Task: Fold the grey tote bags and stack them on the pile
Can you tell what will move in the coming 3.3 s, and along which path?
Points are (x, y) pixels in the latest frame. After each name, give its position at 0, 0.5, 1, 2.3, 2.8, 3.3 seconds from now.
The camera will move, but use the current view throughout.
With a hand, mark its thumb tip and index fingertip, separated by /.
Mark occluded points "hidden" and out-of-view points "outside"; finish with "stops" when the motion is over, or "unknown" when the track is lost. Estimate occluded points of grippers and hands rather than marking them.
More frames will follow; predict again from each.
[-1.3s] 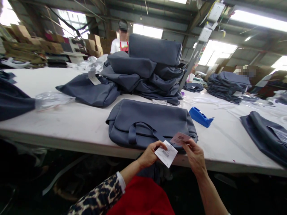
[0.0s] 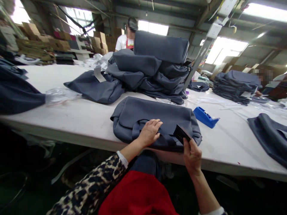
left hand: (159, 134)/(163, 125) (163, 116)/(164, 117) (161, 121)/(162, 120) (153, 144)/(159, 138) (155, 143)/(158, 142) (158, 151)/(162, 139)
right hand: (184, 141)/(182, 135) (168, 129)/(166, 126) (164, 132)/(164, 128) (160, 132)/(160, 131) (161, 134)/(160, 131) (161, 136)/(159, 133)

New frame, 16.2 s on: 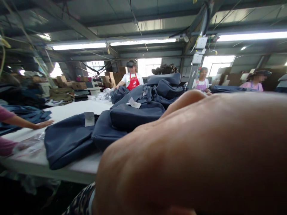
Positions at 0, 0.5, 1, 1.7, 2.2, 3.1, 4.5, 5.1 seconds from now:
grey tote bag with hang tags: hidden (191, 143) (180, 147) (180, 153) (184, 143) (181, 147) (175, 160) (175, 161)

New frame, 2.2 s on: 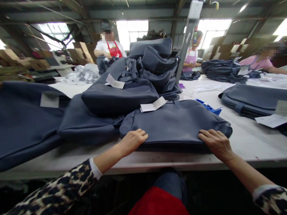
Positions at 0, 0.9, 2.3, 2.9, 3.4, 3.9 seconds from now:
grey tote bag with hang tags: (175, 124) (172, 128) (165, 141) (165, 142) (161, 143) (177, 142)
left hand: (143, 139)/(146, 140) (145, 146)/(150, 140) (178, 160)/(176, 140) (178, 162)/(176, 140) (172, 162)/(171, 144) (148, 164)/(149, 145)
right hand: (205, 136)/(200, 137) (195, 152)/(194, 145) (191, 138)/(190, 126) (190, 140)/(190, 129) unknown

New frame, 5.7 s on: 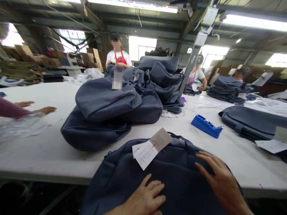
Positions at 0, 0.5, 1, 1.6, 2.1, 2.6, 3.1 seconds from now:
grey tote bag with hang tags: (164, 179) (165, 171) (165, 169) (163, 171) (164, 174) (165, 178) (159, 182)
left hand: outside/(166, 201) (145, 142)/(146, 139) (147, 144)/(149, 140) (146, 152)/(149, 147) (142, 162)/(146, 162) (143, 174)/(148, 180) (140, 163)/(139, 165)
right hand: (200, 165)/(197, 156) (187, 145)/(189, 144) (201, 173)/(196, 172) (199, 168)/(202, 157) (212, 179)/(201, 167) (204, 191)/(194, 191) (199, 172)/(204, 181)

